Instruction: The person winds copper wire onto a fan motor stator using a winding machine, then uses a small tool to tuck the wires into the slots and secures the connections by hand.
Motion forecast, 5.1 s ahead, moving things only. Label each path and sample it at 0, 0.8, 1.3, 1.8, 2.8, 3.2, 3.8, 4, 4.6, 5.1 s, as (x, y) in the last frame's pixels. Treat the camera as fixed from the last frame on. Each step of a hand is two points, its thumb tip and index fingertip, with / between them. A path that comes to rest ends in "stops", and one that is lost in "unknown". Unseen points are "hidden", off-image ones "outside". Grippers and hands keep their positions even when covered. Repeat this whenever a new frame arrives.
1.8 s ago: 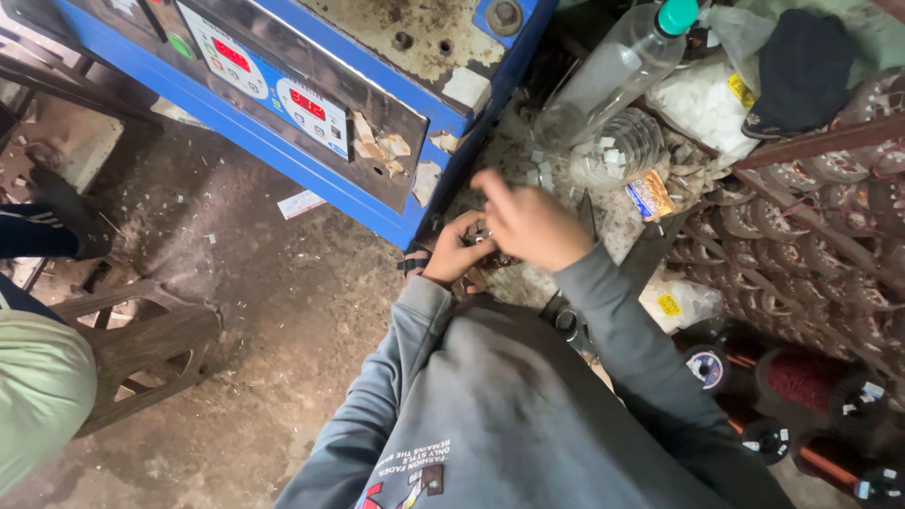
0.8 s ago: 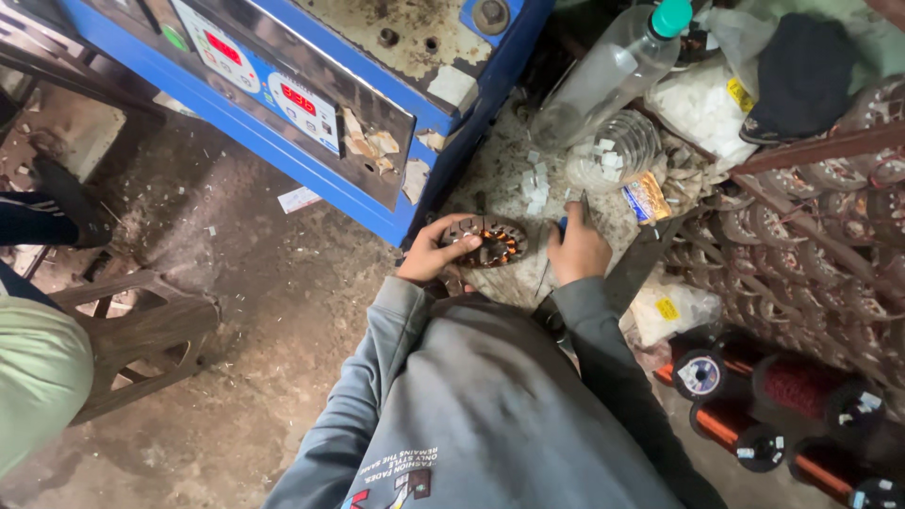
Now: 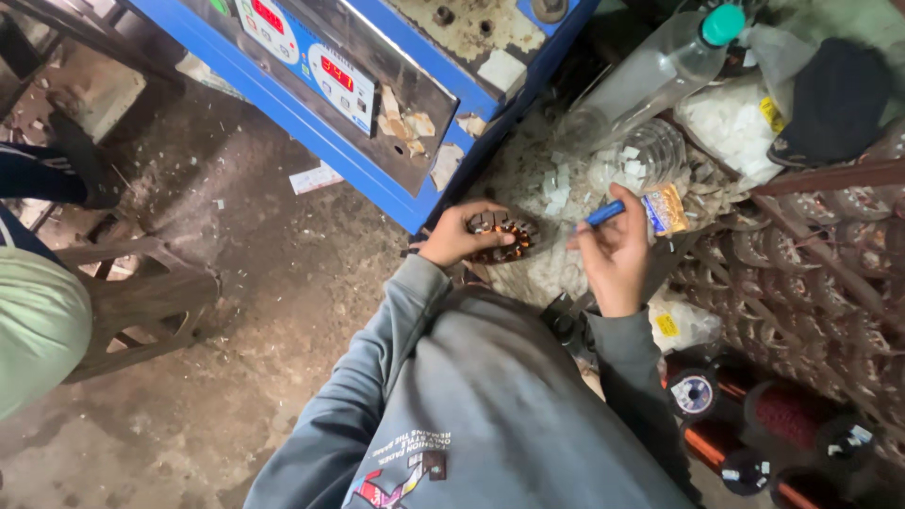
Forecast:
copper-wound fan stator: (502, 236) (504, 235) (503, 235) (503, 235) (500, 233) (498, 232) (481, 257) stops
blue-handled screwdriver: (590, 222) (554, 215) (552, 211) (548, 213) (569, 236) (575, 243) (553, 264) (549, 258) (528, 262) (528, 262)
left hand: (509, 241)/(508, 217) (509, 242)/(508, 218) (508, 242)/(508, 219) (505, 241)/(507, 217) (502, 241)/(502, 214) (491, 240)/(488, 210) (170, 11)/outside outside outside outside
right hand: (583, 225)/(613, 188) (545, 212)/(573, 197) (543, 205)/(570, 195) (545, 201)/(565, 181) (456, 228)/(446, 204) (566, 225)/(586, 202) (568, 224)/(579, 218) (565, 215)/(575, 213) (572, 143)/(576, 142) outside

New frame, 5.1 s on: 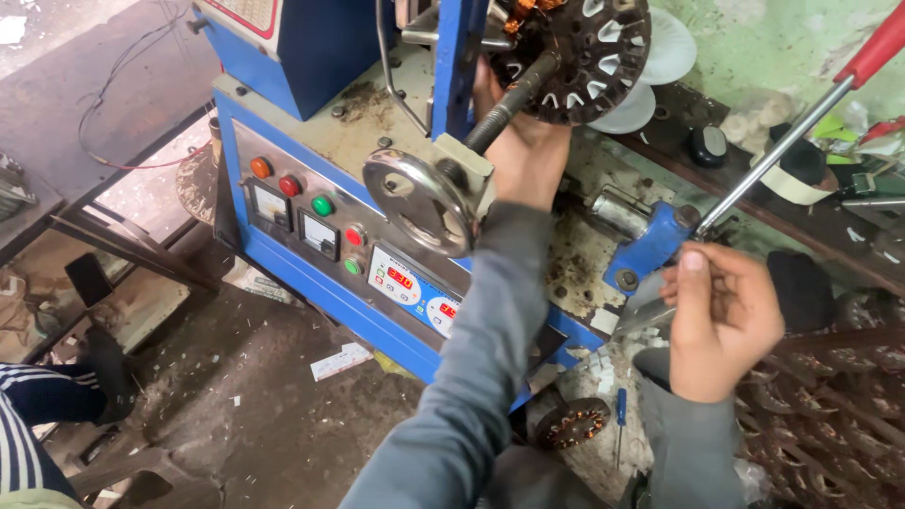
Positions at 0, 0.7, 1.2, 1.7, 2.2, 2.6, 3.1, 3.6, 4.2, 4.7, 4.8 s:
partly wound stator with white slot liners: (573, 54) (570, 54) (572, 52) (570, 64) (579, 67) (581, 63) (579, 64) (576, 60) (567, 48) (547, 50) (544, 50)
metal lever with red handle: (809, 122) (809, 122) (809, 122) (845, 154) (685, 385) (683, 377) (691, 372) (712, 361) (786, 327) (824, 213) (823, 171)
right hand: (695, 257)/(699, 252) (671, 300)/(670, 296) (796, 208)/(793, 216) outside (631, 477)/(644, 485) (635, 481)/(640, 480) (636, 478)/(649, 477) (679, 462)/(689, 455) outside/(822, 356) outside outside

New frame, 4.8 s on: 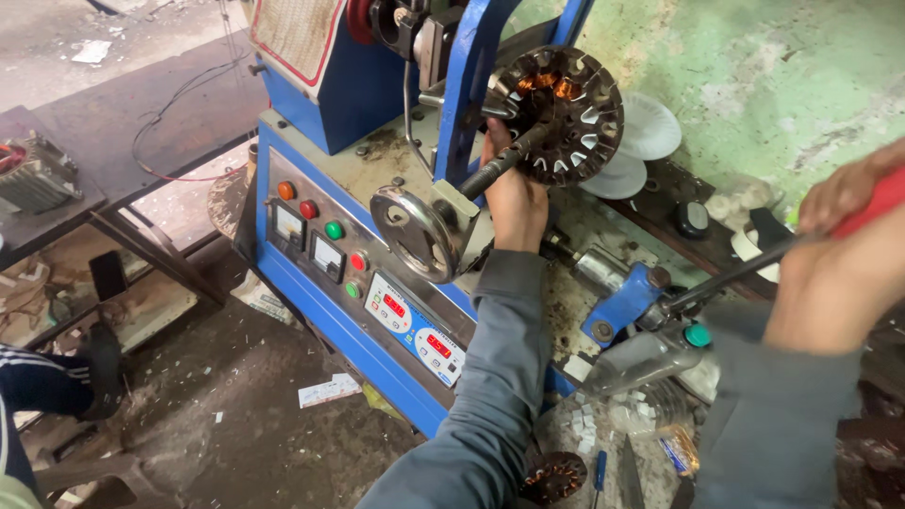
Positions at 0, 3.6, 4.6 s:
partly wound stator with white slot liners: (554, 116) (565, 149) hidden
metal lever with red handle: (785, 250) (743, 243) (743, 243)
left hand: (491, 126)/(511, 112) (380, 396)/(362, 357) (457, 495)/(437, 472)
right hand: outside/(870, 190) (546, 113)/(533, 100) (584, 352)/(579, 327)

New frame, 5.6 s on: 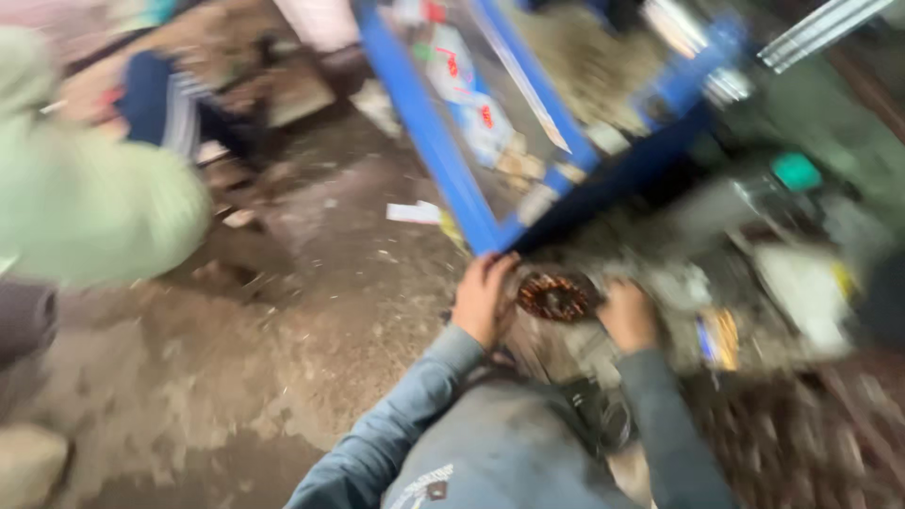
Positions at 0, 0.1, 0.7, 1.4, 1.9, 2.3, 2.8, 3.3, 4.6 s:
copper-wound fan stator: (557, 297) (557, 297) (557, 297) (560, 308) stops
small white insulation strip: hidden hidden hidden (610, 309) (568, 298) (559, 297) (551, 293) hidden hidden
left hand: (509, 302)/(511, 256) (502, 306)/(499, 261) (512, 283)/(507, 248) (531, 307)/(532, 283) (531, 311)/(548, 289) (527, 311)/(548, 289) (531, 314)/(548, 293) (531, 314)/(539, 291) (533, 315)/(538, 289)
right hand: (603, 307)/(606, 292) (608, 306)/(610, 293) (610, 281)/(608, 268) (611, 312)/(619, 306) (577, 306)/(576, 299) (570, 301)/(567, 296) (562, 300)/(559, 295) (559, 299)/(557, 297) (570, 310)/(568, 299)

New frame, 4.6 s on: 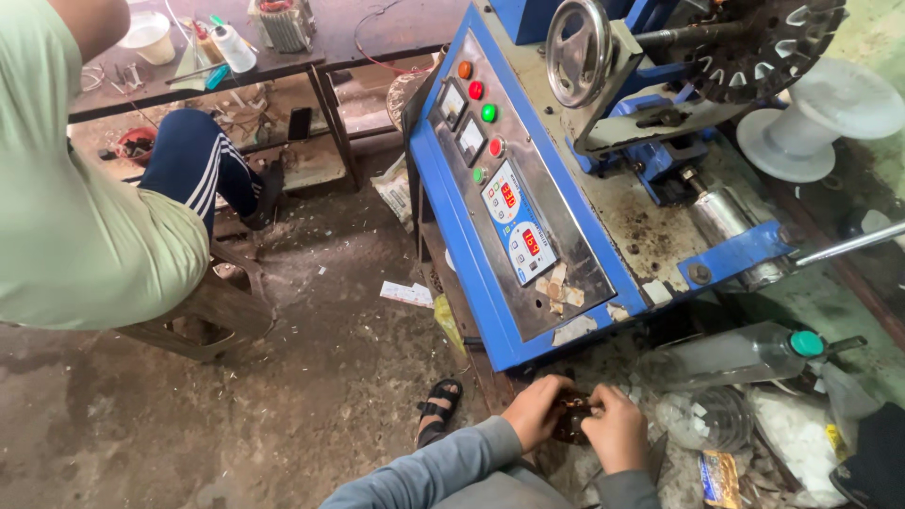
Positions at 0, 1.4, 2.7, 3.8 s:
copper-wound fan stator: (571, 416) hidden (589, 407) (582, 408)
left hand: (562, 414)/(572, 388) (580, 408)/(578, 390) stops
right hand: (595, 414)/(595, 402) (573, 366)/(580, 360) (607, 419)/(608, 403) (629, 422)/(626, 407)

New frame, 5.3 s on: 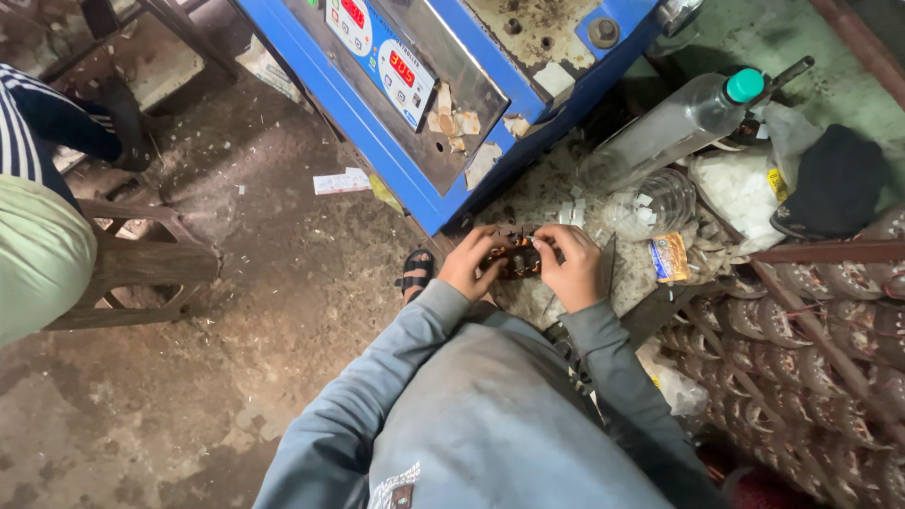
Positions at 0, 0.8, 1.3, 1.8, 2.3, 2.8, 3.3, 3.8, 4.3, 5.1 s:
copper-wound fan stator: (515, 254) (516, 250) (513, 254) (513, 250) (499, 263) (523, 264) (528, 278) (535, 294) (530, 292) (533, 249)
small white insulation strip: (532, 239) (516, 241) (514, 246) hidden hidden hidden hidden hidden hidden hidden
left hand: (501, 263)/(506, 240) (520, 251)/(513, 230) (524, 253)/(516, 233) (517, 263)/(527, 231) (498, 270)/(514, 237) (519, 262)/(511, 244) (524, 274)/(516, 253) (526, 307)/(525, 279) (524, 305)/(522, 278) (527, 254)/(516, 228)
right hand: (539, 240)/(540, 234) (540, 243)/(531, 240) (537, 248)/(527, 245) (525, 256)/(521, 241) (521, 263)/(507, 244) (516, 260)/(526, 238) (523, 281)/(541, 252) (541, 305)/(550, 276) (533, 305)/(547, 278) (541, 269)/(561, 218)

